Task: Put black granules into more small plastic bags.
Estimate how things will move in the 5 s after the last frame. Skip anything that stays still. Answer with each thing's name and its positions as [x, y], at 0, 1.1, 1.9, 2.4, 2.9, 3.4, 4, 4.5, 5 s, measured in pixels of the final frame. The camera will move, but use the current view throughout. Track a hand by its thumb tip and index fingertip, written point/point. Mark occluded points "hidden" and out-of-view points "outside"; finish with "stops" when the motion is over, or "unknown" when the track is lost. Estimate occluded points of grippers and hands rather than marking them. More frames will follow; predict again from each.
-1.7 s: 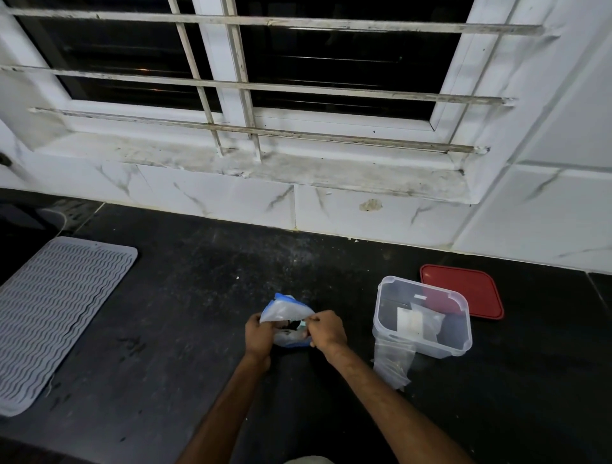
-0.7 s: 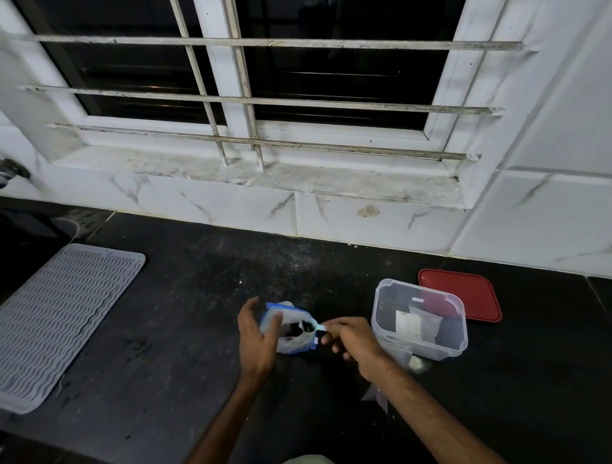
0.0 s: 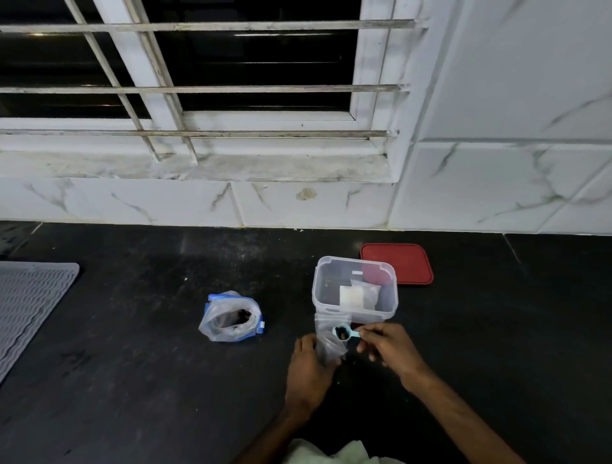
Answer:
light blue measuring scoop: [348, 333] [418, 333] [449, 341] stops
small clear plastic bag: [329, 348] [346, 337] [361, 329] [359, 336] [356, 337] [348, 329] [346, 318] [344, 326] [341, 327]
left hand: [340, 361]/[323, 342] [344, 342]/[327, 324] [364, 332]/[342, 312] [335, 325]/[339, 327] [340, 321]/[344, 324] [331, 315]/[335, 317] [345, 335]/[343, 318] [327, 317]/[328, 315] [324, 314]/[328, 314]
right hand: [362, 332]/[354, 336] [406, 339]/[402, 332] [359, 333]/[360, 318] [366, 322]/[367, 327] [347, 320]/[348, 322] [345, 316]/[346, 315] [349, 307]/[354, 307] [339, 315]/[337, 311] [332, 313]/[333, 313]

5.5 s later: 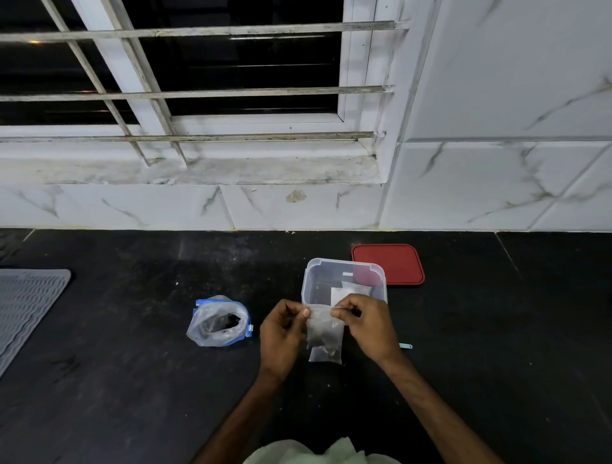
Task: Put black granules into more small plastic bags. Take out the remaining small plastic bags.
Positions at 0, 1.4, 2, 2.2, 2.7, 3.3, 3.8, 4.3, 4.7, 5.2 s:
small clear plastic bag: [324, 328] [327, 350] stops
small clear plastic bag: [358, 289] [358, 289] [349, 289] [346, 289] [339, 289] [323, 318] [323, 309] [319, 305] [313, 308] [309, 305]
left hand: [305, 312]/[306, 314] [318, 362]/[316, 334] [311, 319]/[309, 302] [311, 320]/[307, 302] [316, 296]/[313, 296] [314, 308]/[310, 315] [309, 313]/[303, 322] [312, 308]/[307, 314] [334, 323]/[317, 280] [316, 318]/[313, 296]
right hand: [332, 312]/[333, 313] [343, 360]/[349, 361] [351, 303]/[350, 292] [355, 297]/[353, 294] [339, 296]/[342, 297] [312, 309]/[318, 303] [333, 296]/[334, 289] [324, 298]/[328, 291] [312, 298]/[317, 289] [292, 323]/[299, 313]

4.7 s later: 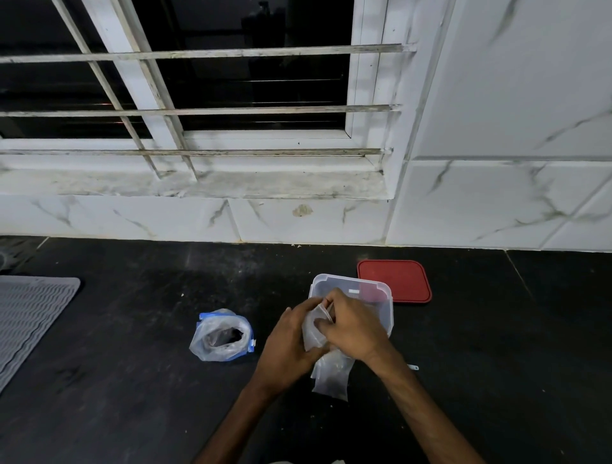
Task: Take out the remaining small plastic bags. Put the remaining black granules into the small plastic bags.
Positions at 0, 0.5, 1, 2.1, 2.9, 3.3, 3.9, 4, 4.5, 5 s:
clear zip bag with blue seal: [222, 336] [222, 336] [222, 336] [222, 336] [222, 336] [224, 335] [210, 342] [210, 344] [210, 349] [213, 351]
light blue measuring scoop: [413, 367] [413, 367] [413, 367] [394, 347] [330, 319] [172, 345] [150, 331] [144, 333] [161, 337] [171, 342]
small clear plastic bag: [317, 328] [313, 325] [307, 363] [308, 355] [276, 348] stops
left hand: [337, 344]/[322, 298] [320, 337]/[317, 315] [326, 368]/[309, 343] [335, 365]/[301, 334] [211, 337]/[166, 337] [214, 339]/[208, 341] [218, 336]/[203, 338] [221, 340]/[205, 345] [203, 348]/[192, 344] [208, 357]/[208, 354]
right hand: [316, 317]/[321, 307] [295, 343]/[303, 332] [378, 315]/[375, 315] [414, 368]/[415, 365] [379, 344]/[374, 341] [244, 337]/[243, 335] [239, 339]/[238, 337] [231, 342]/[235, 339] [240, 347]/[240, 342] [233, 347]/[238, 353]

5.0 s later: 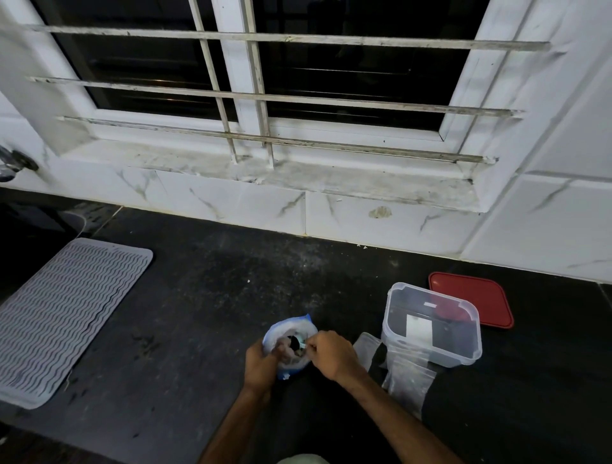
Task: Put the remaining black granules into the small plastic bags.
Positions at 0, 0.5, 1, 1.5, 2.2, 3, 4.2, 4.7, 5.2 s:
clear zip bag with blue seal: [290, 345] [285, 343] [290, 339] [285, 344] [271, 352] stops
light blue measuring scoop: [300, 343] [296, 346] [303, 339] [303, 342] [403, 330] [389, 338] [423, 336] [419, 335] [315, 343]
small clear plastic bag: [365, 350] [365, 350] [365, 350] [365, 350] [372, 347] [392, 356] [408, 378] [416, 399] [415, 406]
left hand: [282, 350]/[281, 347] [266, 344]/[263, 331] [272, 340]/[270, 328] [272, 340]/[258, 333] [382, 351]/[356, 337] [390, 356]/[371, 327] [407, 381]/[381, 339] [421, 422]/[382, 361] [259, 339]/[234, 329]
right hand: [308, 344]/[310, 351] [305, 347]/[305, 363] [309, 342]/[308, 351] [317, 345]/[308, 356] [420, 336]/[408, 344] [407, 365]/[392, 327] [441, 349]/[432, 348] [436, 348]/[427, 348] [330, 344]/[323, 345]

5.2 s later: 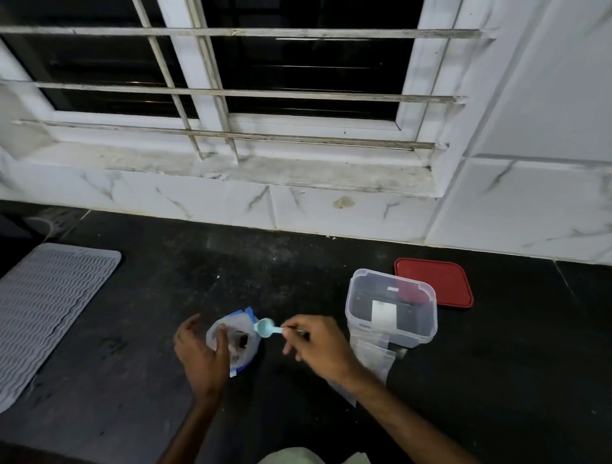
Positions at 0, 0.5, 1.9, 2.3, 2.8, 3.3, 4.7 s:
clear zip bag with blue seal: [235, 342] [250, 339] [254, 335] [255, 345] [240, 355] stops
light blue measuring scoop: [271, 329] [259, 329] [268, 337] [304, 328] [358, 342] [368, 358] [363, 348]
small clear plastic bag: [343, 391] [343, 391] [343, 391] [343, 391] [343, 391] [367, 377] [354, 378]
left hand: [221, 330]/[196, 322] [239, 350]/[234, 346] [239, 337]/[229, 324] [249, 346]/[224, 324] [352, 382]/[322, 346] [371, 384]/[357, 361] [370, 398]/[343, 346]
right hand: [285, 329]/[279, 330] [271, 335]/[270, 328] [276, 336]/[273, 346] [318, 330]/[312, 339] [374, 347]/[366, 355] [381, 363]/[372, 356] [381, 358]/[374, 352]

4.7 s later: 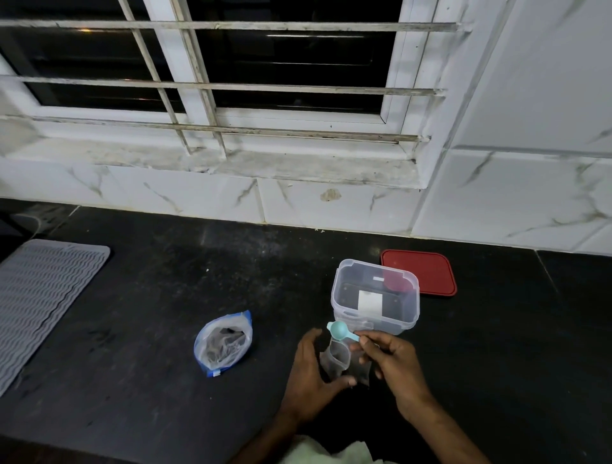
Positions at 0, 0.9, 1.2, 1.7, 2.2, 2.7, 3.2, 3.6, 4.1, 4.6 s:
light blue measuring scoop: [344, 333] [238, 328] [231, 330] [228, 331] [231, 334] [236, 335] [238, 340] [236, 343] [239, 346] [235, 339]
left hand: [352, 381]/[326, 332] [212, 331]/[207, 332] [222, 339]/[211, 331] [217, 343]/[209, 331] [211, 329]/[218, 324] [220, 339]/[212, 331] [225, 343]/[213, 333] [221, 349]/[223, 340] [231, 343]/[229, 332] [204, 339]/[205, 332]
right hand: [361, 341]/[354, 336] [250, 328]/[250, 325] [245, 338]/[244, 330] [240, 330]/[239, 327] [240, 332]/[244, 327] [241, 332]/[245, 334] [245, 335]/[248, 343] [246, 341]/[249, 348] [246, 343]/[244, 351] [243, 336]/[244, 348]

